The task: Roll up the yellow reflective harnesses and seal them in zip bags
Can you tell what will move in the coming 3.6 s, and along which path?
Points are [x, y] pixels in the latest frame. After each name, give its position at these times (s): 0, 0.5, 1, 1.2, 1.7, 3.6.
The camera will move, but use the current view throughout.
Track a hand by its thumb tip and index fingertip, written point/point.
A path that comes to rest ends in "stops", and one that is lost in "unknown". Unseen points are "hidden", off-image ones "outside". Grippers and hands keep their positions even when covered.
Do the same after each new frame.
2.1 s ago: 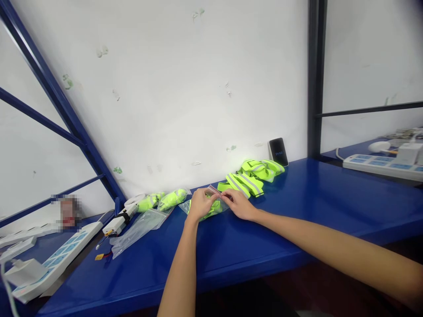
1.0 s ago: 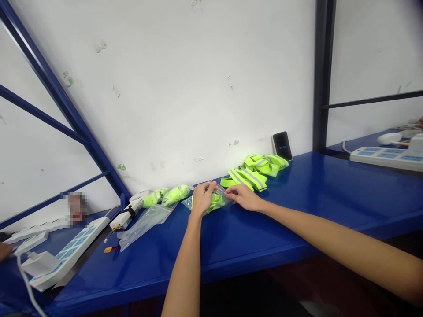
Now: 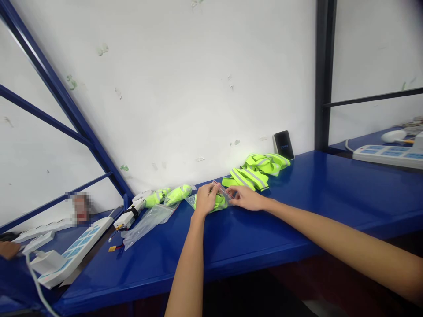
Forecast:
rolled yellow harness in zip bag: [214, 200] [214, 200] [214, 201] [215, 201] [209, 194] [184, 179]
yellow reflective harness: [247, 178] [247, 178] [247, 178] [247, 178] [247, 178] [228, 199]
left hand: [219, 184]/[221, 194] [218, 183]/[221, 193] [217, 184]/[221, 193] [219, 184]/[222, 193] [199, 183]/[200, 177] unknown
right hand: [229, 202]/[226, 197] [232, 201]/[232, 202] [227, 198]/[226, 197] [225, 193]/[225, 196] [213, 181]/[215, 186] [236, 195]/[231, 189]

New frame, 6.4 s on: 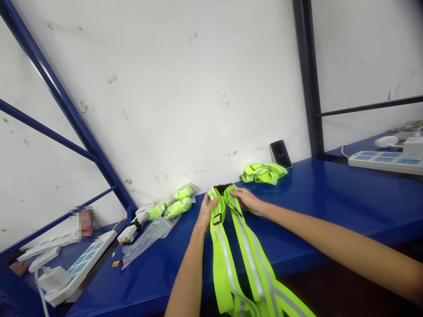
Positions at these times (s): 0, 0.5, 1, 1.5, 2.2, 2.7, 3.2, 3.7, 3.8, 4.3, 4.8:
yellow reflective harness: [239, 251] [239, 254] [243, 256] [246, 256] [245, 256] [239, 252] [238, 253] [246, 242] [246, 242] [237, 233] [227, 217]
left hand: [219, 196]/[218, 190] [222, 200]/[220, 198] [223, 197]/[225, 195] [228, 206]/[222, 196] [221, 198]/[230, 196] [220, 198]/[215, 190] [218, 204]/[215, 191] [220, 195]/[222, 192] [220, 195]/[223, 192] [220, 195]/[222, 194] [222, 203]/[215, 190]
right hand: [229, 191]/[228, 195] [227, 201]/[223, 197] [228, 197]/[227, 197] [232, 202]/[229, 193] [231, 202]/[224, 192] [231, 204]/[229, 179] [228, 199]/[222, 190] [234, 198]/[226, 189] [235, 199]/[227, 191] [231, 199]/[227, 178] [235, 184]/[223, 189]

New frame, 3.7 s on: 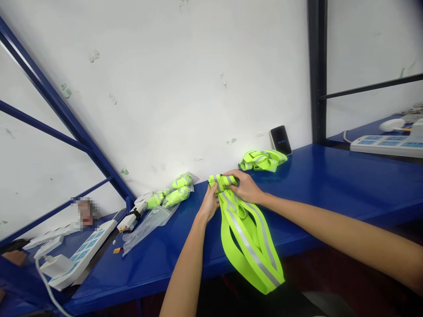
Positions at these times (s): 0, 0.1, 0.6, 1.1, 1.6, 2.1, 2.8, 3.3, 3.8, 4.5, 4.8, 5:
yellow reflective harness: [243, 228] [244, 228] [234, 220] [224, 204] [226, 198] [229, 196] [230, 200] [224, 200] [225, 205] [226, 206] [225, 199] [223, 201]
left hand: [218, 183]/[220, 180] [217, 183]/[220, 180] [217, 183]/[219, 182] [219, 191]/[212, 179] [215, 182]/[216, 173] [222, 183]/[220, 179] [218, 184]/[219, 180] [207, 182]/[210, 181] unknown
right hand: [231, 186]/[223, 177] [233, 187]/[225, 179] [229, 186]/[225, 166] [232, 171]/[220, 177] [233, 183]/[231, 170] [239, 169]/[233, 172] [232, 170]/[223, 177] [228, 179]/[227, 183] [226, 187]/[225, 192] [226, 185]/[224, 190] stops

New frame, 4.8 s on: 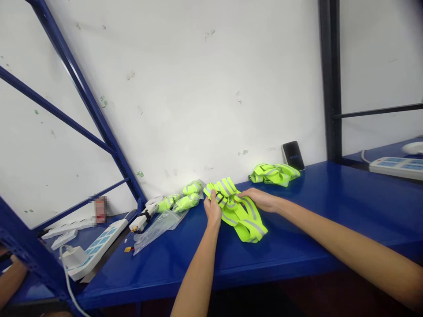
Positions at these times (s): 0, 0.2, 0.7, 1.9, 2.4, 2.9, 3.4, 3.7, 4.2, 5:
yellow reflective harness: [236, 209] [234, 211] [239, 209] [245, 219] [247, 229] [252, 228] [252, 226] [255, 229] [238, 212] [249, 215]
left hand: [213, 190]/[216, 191] [212, 190]/[215, 191] [222, 190]/[228, 189] [231, 194]/[232, 191] [219, 191]/[226, 195] [223, 191]/[233, 191] [229, 193]/[233, 192] [227, 196]/[230, 193] [220, 191]/[228, 191] [236, 196]/[236, 192]
right hand: [237, 196]/[238, 202] [235, 195]/[238, 199] [236, 199]/[235, 197] [237, 197]/[236, 181] [237, 206]/[236, 191] [240, 185]/[232, 188] [240, 184]/[231, 186] [239, 193]/[232, 183] [237, 194]/[237, 180] [240, 189]/[239, 184]

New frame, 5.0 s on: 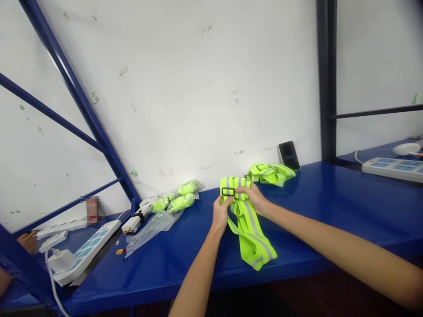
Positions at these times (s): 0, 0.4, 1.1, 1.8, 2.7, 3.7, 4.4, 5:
yellow reflective harness: [245, 216] [241, 210] [241, 208] [231, 200] [235, 211] [234, 216] [235, 238] [231, 211]
left hand: [233, 196]/[232, 192] [229, 194]/[230, 199] [240, 198]/[243, 196] [212, 188]/[222, 189] [228, 195]/[235, 198] [224, 194]/[231, 203] [241, 229]/[241, 229] [218, 191]/[223, 197]
right hand: [236, 189]/[235, 183] [238, 187]/[238, 181] [240, 181]/[235, 179] [238, 199]/[229, 191] [229, 206]/[239, 210] [231, 201]/[223, 199] [234, 253]/[235, 241] [228, 213]/[221, 196]

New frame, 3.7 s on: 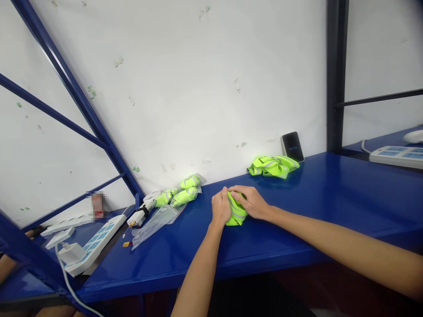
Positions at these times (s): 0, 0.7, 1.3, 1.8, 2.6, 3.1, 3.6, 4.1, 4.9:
yellow reflective harness: [236, 209] [238, 230] [233, 204] [234, 203] [235, 204] [235, 206] [237, 190] [241, 185] [243, 185]
empty clear zip bag: [157, 222] [157, 222] [157, 222] [157, 222] [157, 222] [153, 229] [163, 206] [205, 190] [212, 193]
left hand: [226, 188]/[233, 196] [243, 221]/[243, 221] [219, 184]/[225, 190] [219, 185]/[217, 176] [193, 192]/[196, 196] [176, 206]/[169, 205] [183, 194]/[180, 188] [227, 189]/[224, 178] [236, 197]/[230, 180]
right hand: [233, 194]/[225, 192] [237, 244]/[238, 233] [230, 205]/[223, 190] [236, 210]/[222, 190] [236, 204]/[227, 194] [238, 205]/[229, 198] [238, 187]/[237, 184] [242, 182]/[241, 180] [244, 182]/[243, 181]

